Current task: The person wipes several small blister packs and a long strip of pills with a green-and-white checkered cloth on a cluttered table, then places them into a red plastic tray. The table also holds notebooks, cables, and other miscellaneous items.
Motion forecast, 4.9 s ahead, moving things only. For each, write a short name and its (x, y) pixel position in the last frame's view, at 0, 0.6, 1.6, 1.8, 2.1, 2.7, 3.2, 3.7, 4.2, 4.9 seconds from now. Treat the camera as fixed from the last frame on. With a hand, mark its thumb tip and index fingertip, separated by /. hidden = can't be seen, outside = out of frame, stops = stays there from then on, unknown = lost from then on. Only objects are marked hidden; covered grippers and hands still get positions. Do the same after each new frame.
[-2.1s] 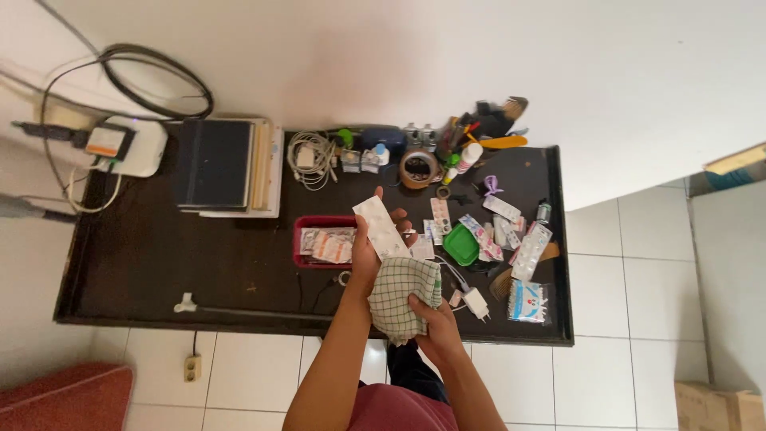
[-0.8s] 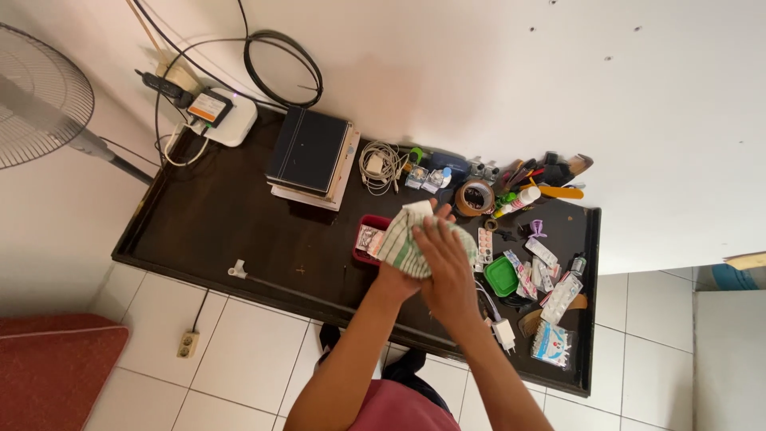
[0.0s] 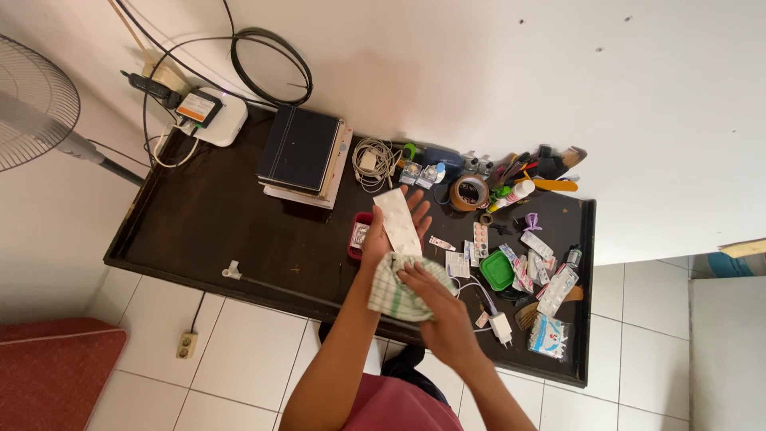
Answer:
green-and-white checkered cloth: (405, 287) (423, 292) (456, 263) (426, 273) (418, 289) (422, 224) (428, 253) (449, 256) (429, 267) (403, 237)
white pill strip with orange-red print: (397, 223) (412, 218) (398, 212) (434, 210) (412, 216) hidden hidden (433, 247) (408, 254) hidden
left hand: (375, 205)/(404, 187) (388, 207)/(418, 191) (372, 210)/(397, 191) (357, 203)/(401, 184) (396, 215)/(406, 201) (406, 230)/(421, 217) (427, 229)/(436, 195) (429, 273)/(432, 222) (414, 231)/(426, 224) (387, 227)/(405, 208)
right hand: (426, 313)/(404, 273) (436, 283)/(427, 271) (477, 286)/(462, 243) (463, 301)/(426, 252) (450, 311)/(411, 271) (427, 243)/(420, 213) (430, 257)/(434, 244) (441, 241)/(441, 232) (415, 251)/(414, 244) (417, 260)/(395, 225)

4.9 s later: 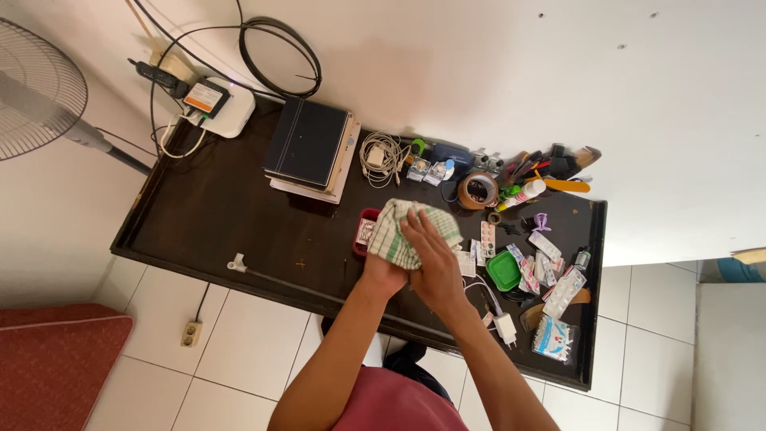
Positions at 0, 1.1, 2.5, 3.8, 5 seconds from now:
green-and-white checkered cloth: (407, 233) (396, 260) (422, 268) (400, 264) (423, 271)
white pill strip with orange-red print: hidden (386, 215) (388, 243) (375, 232) (385, 239)
left hand: (391, 222)/(409, 204) (371, 208)/(394, 189) (369, 245)/(373, 225) (380, 266)/(382, 252) (396, 268)/(408, 252)
right hand: (420, 257)/(399, 222) (406, 289)/(380, 249) (420, 256)/(415, 249) (395, 251)/(403, 252) (423, 267)/(419, 258)

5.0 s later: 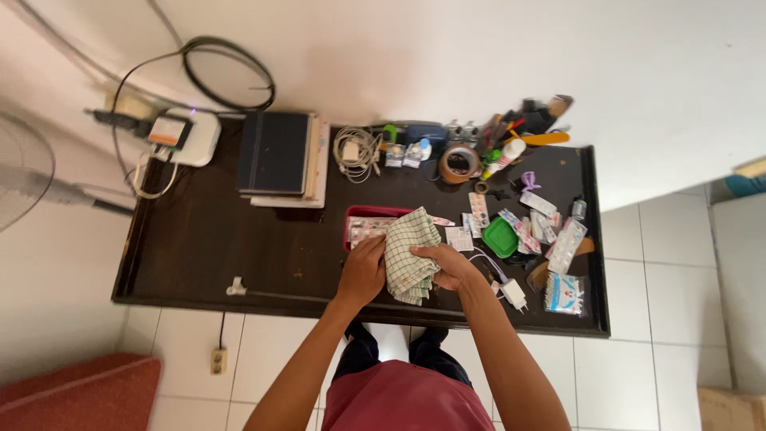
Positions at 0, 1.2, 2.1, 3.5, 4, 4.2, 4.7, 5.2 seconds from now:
green-and-white checkered cloth: (410, 254) (574, 270) (563, 264) (469, 281) (459, 286) (446, 289) (471, 249) (409, 274)
long white pill strip with blue print: (566, 247) (586, 233) (559, 234) (441, 247) (435, 251) (422, 253) (404, 259) (399, 238)
red-edged white blister pack: hidden (558, 241) hidden (434, 273) stops
left hand: (382, 256)/(392, 238) (558, 256)/(543, 260) (558, 235)/(554, 244) (436, 270)/(434, 263) (428, 274)/(426, 260) (405, 253)/(425, 242) (395, 238)/(412, 223) (382, 228)/(402, 211)
right hand: (409, 249)/(405, 242) (566, 261)/(570, 265) (568, 264)/(571, 264) (469, 282)/(466, 271) (456, 286)/(455, 275) (445, 290)/(442, 275) (479, 254)/(475, 246) (436, 297)/(400, 263)

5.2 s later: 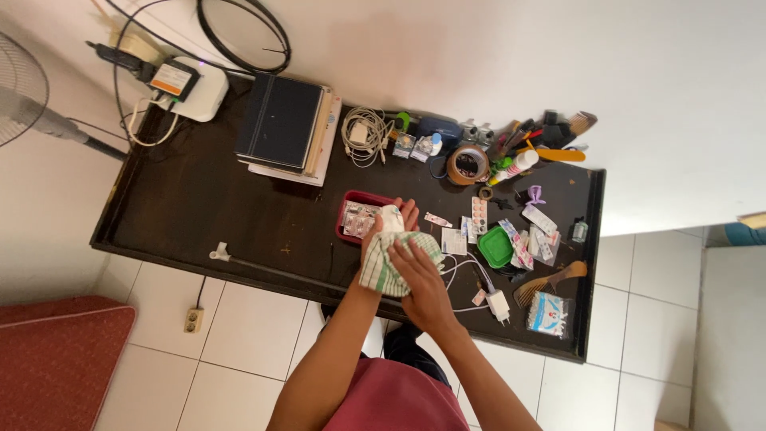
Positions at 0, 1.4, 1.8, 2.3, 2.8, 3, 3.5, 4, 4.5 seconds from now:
green-and-white checkered cloth: (395, 261) (396, 240) (413, 271) (396, 249) (424, 273) (427, 235) (396, 274) (414, 238) (400, 281)
long white pill strip with blue print: (391, 223) (395, 211) (390, 227) (399, 215) (388, 229) (400, 237) (393, 222) stops
left hand: (376, 211)/(400, 196) (381, 212)/(403, 196) (371, 212)/(392, 195) (384, 218)/(403, 201) (368, 211)/(390, 193) (383, 216)/(413, 202) (372, 212)/(394, 192) (389, 221)/(413, 206) (376, 214)/(397, 195)
right hand: (418, 289)/(387, 248) (409, 269)/(391, 228) (407, 288)/(413, 256) (407, 277)/(391, 235) (428, 285)/(419, 255) (445, 256)/(434, 220) (413, 299)/(387, 260) (424, 266)/(409, 223) (406, 294)/(396, 266)

